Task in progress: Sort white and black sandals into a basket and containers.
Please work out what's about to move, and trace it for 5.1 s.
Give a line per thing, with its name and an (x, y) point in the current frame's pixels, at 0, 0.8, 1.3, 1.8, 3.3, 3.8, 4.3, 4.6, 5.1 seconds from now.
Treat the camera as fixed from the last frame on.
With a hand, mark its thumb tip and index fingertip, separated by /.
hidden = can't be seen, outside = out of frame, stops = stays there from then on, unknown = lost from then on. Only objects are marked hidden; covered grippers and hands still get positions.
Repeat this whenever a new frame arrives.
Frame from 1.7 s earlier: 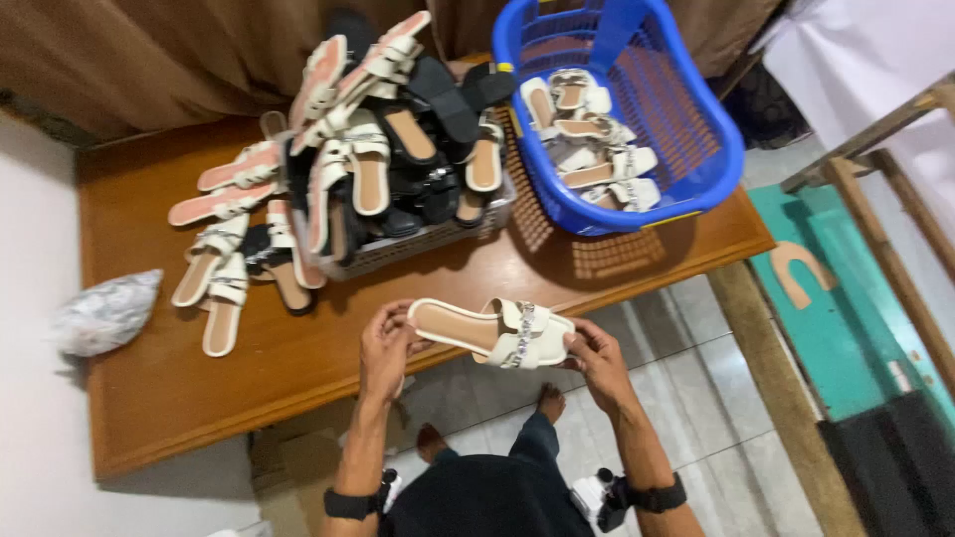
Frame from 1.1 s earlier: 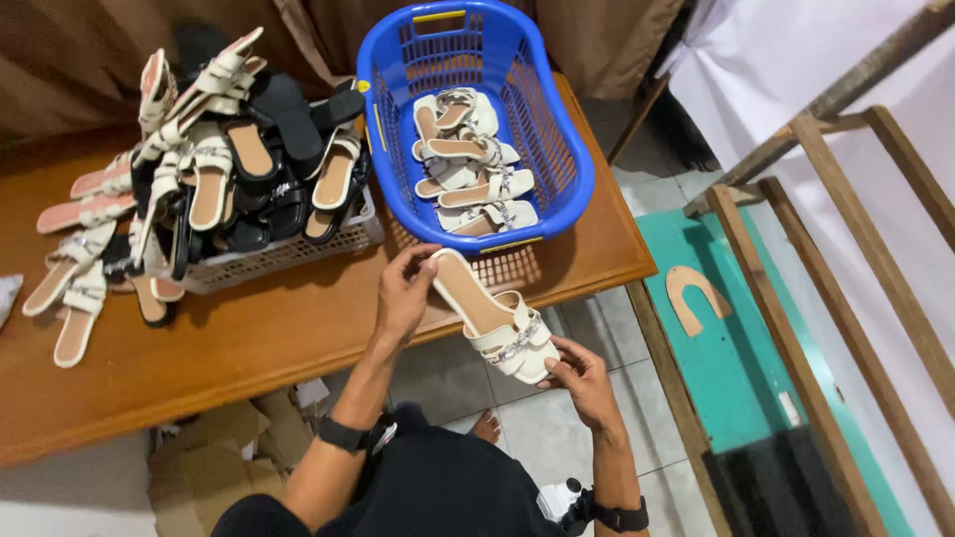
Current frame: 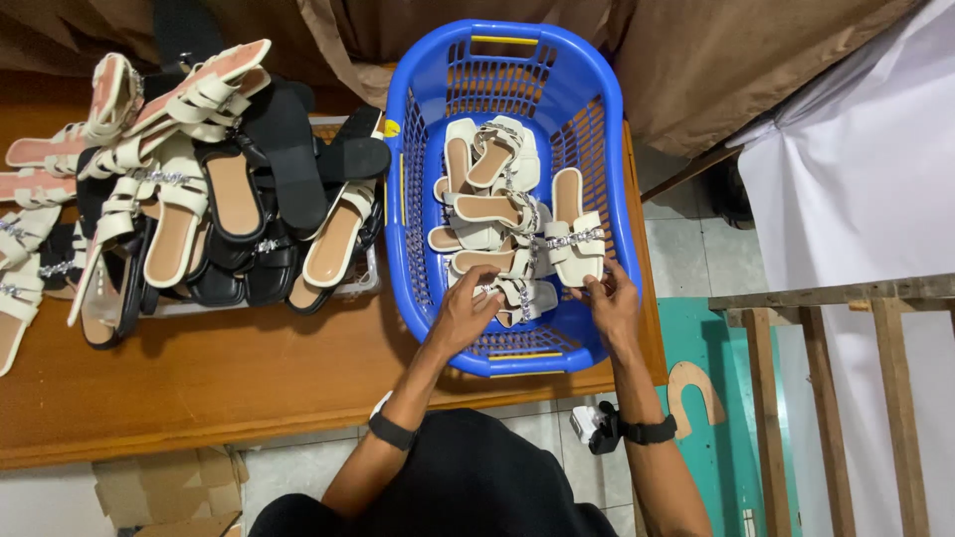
white sandal with silver chain: (13, 313) (13, 313) (13, 313) (13, 313) (13, 313) (13, 313) outside outside (138, 437)
left hand: (500, 297)/(496, 270) (501, 301)/(484, 260) (382, 421)/(382, 411) outside outside (41, 372)/(25, 379) outside outside (54, 473)/(77, 459)
right hand: (589, 278)/(596, 259) (570, 308)/(591, 270) (511, 406)/(518, 362) (355, 496)/(352, 449) (25, 355)/(28, 335) (36, 356)/(26, 326) (18, 378)/(31, 360) (28, 414)/(45, 384) (141, 444)/(180, 408)

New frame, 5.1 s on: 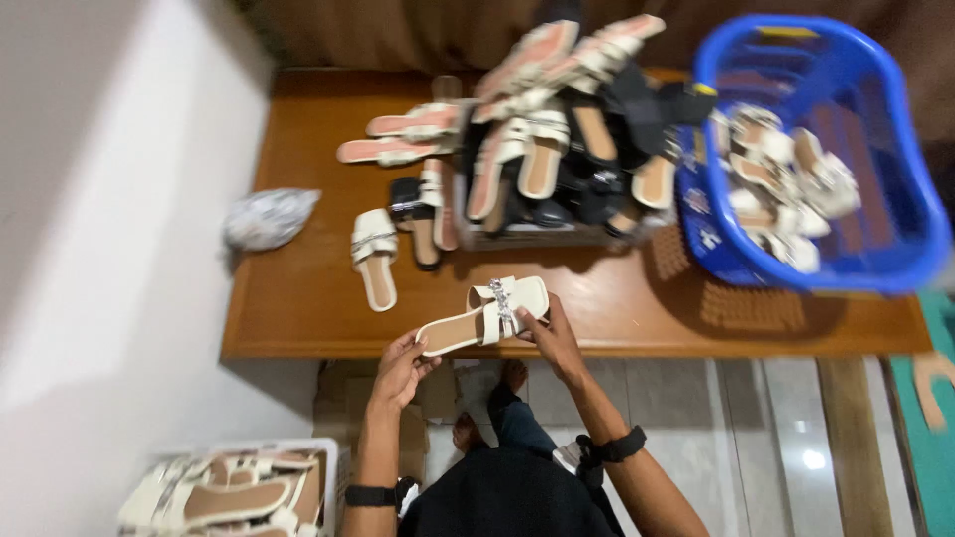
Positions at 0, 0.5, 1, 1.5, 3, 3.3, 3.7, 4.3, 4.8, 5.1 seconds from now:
white sandal with silver chain: (483, 318) (639, 340) (789, 328) (800, 261) (724, 217) stops
left hand: (423, 338)/(431, 332) (593, 315)/(595, 307) (754, 293)/(753, 275) (772, 245)/(758, 219) (819, 249)/(778, 234) (800, 269)/(761, 257) (680, 351)/(646, 342) (493, 523)/(471, 511) (370, 453)/(359, 446) (332, 360)/(328, 357)
right hand: (522, 310)/(532, 292) (723, 363)/(724, 344) (889, 366)/(889, 343) (905, 278)/(909, 261) (862, 266)/(853, 240) (858, 267)/(843, 240) (781, 305)/(761, 271) (584, 391)/(565, 356) (448, 325)/(436, 308) (369, 296)/(362, 274)

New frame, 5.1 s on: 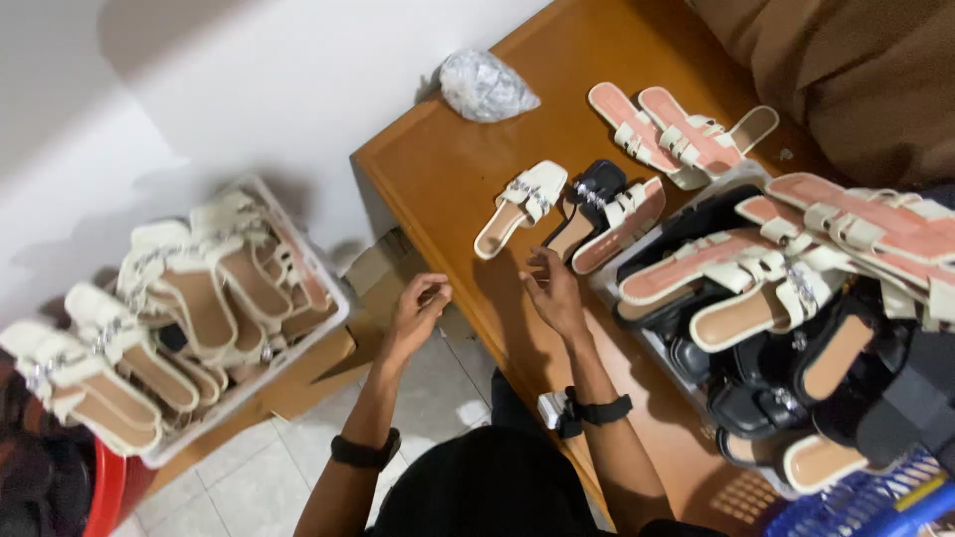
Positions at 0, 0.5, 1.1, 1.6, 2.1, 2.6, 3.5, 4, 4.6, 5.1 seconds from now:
white sandal with silver chain: (519, 209) (525, 212) (503, 217) (533, 310) (613, 486) outside outside outside outside outside
left hand: (446, 291)/(446, 281) (519, 216)/(506, 188) (500, 217)/(497, 205) (518, 320)/(523, 286) (589, 532)/(633, 496) outside outside outside outside outside
right hand: (523, 274)/(536, 249) (522, 229)/(552, 200) (510, 229)/(538, 195) (545, 373)/(580, 330) outside outside outside outside outside outside

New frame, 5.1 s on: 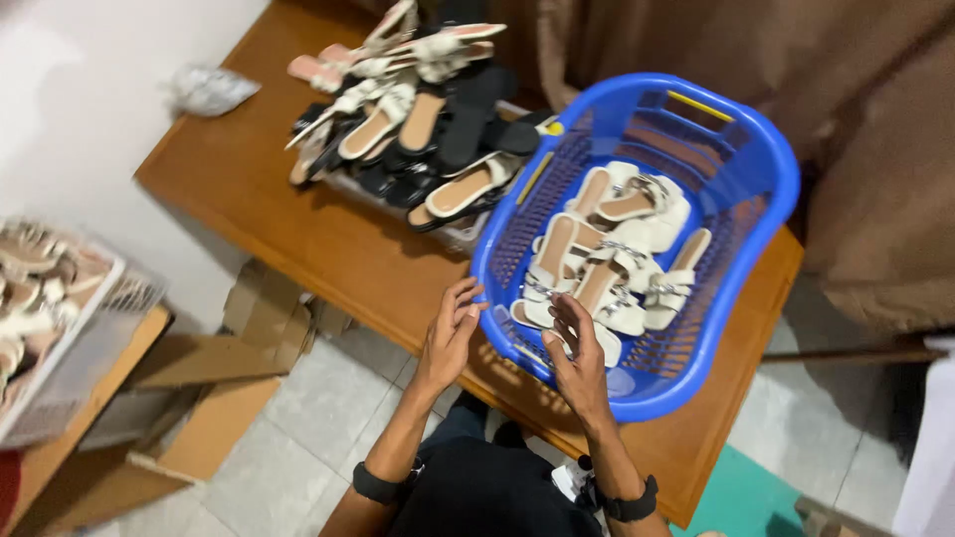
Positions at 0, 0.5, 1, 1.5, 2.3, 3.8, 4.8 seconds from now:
white sandal with silver chain: (336, 109) (336, 109) (336, 109) (336, 109) (314, 124) (264, 233) (444, 399)
left hand: (474, 308)/(474, 280) (261, 343)/(264, 318) (101, 351)/(112, 327) (91, 285)/(102, 266) (265, 143)/(262, 122) (147, 214)/(177, 214) (380, 331)/(396, 318)
right hand: (545, 333)/(563, 297) (373, 336)/(384, 296) (236, 304)/(254, 264) (212, 242)/(238, 209) (248, 144)/(273, 122) (279, 225)/(292, 217) (471, 482)/(494, 462)

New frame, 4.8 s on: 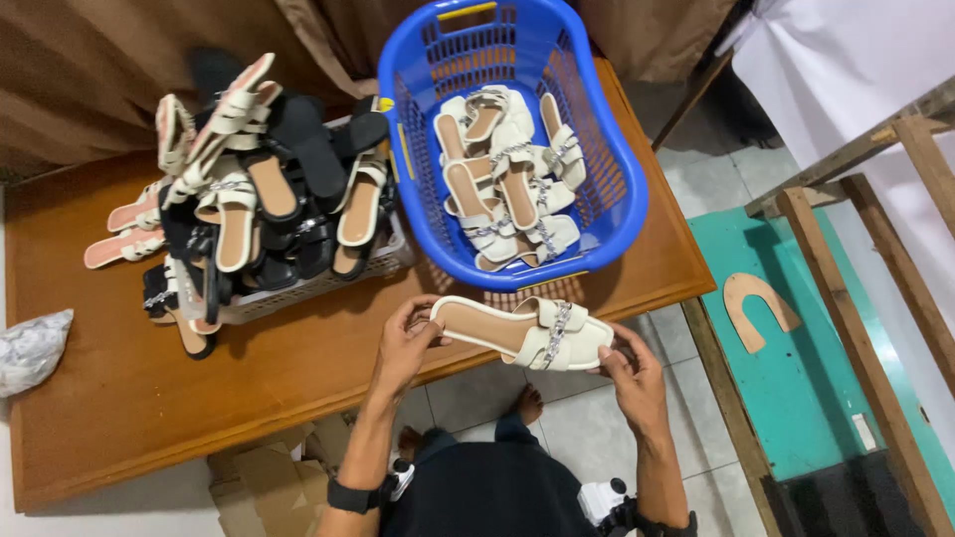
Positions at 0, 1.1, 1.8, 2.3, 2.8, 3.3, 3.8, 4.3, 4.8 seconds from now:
white sandal with silver chain: (522, 333) (530, 226) (535, 237) (546, 227) (532, 246) (544, 255) stops
left hand: (440, 318)/(441, 299) (506, 239)/(477, 225) (527, 248)/(496, 238) (518, 220)/(501, 207) (459, 294)/(429, 292) (335, 432)/(300, 432) outside (152, 451)/(131, 441) (187, 337)/(175, 334)
right hand: (604, 349)/(603, 326) (582, 213)/(592, 184) (583, 227)/(589, 204) (584, 222)/(586, 201) (567, 234)/(563, 207) (446, 302)/(437, 271) (314, 407)/(303, 371) (225, 384)/(224, 348) (154, 322)/(152, 295)

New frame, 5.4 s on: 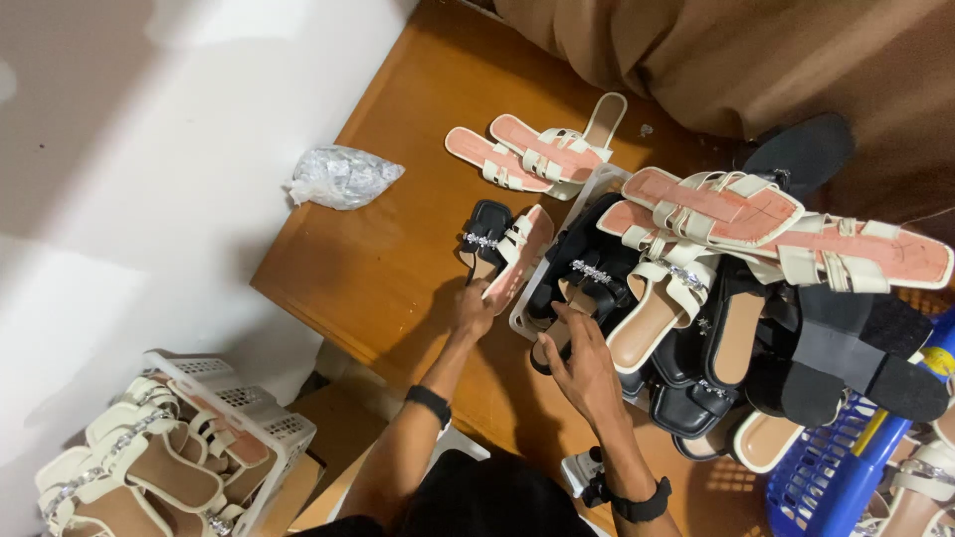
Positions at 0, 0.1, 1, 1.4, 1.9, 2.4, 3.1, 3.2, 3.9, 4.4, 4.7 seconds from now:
white sandal with silver chain: (516, 255) (504, 265) (458, 426) outside outside outside outside outside outside outside outside
left hand: (491, 297)/(488, 286) (478, 300)/(475, 292) (384, 470)/(389, 455) outside outside outside outside outside outside outside outside/(921, 392)
right hand: (542, 336)/(558, 304) (543, 334)/(559, 302) (533, 414)/(552, 365) outside outside outside outside outside outside outside outside

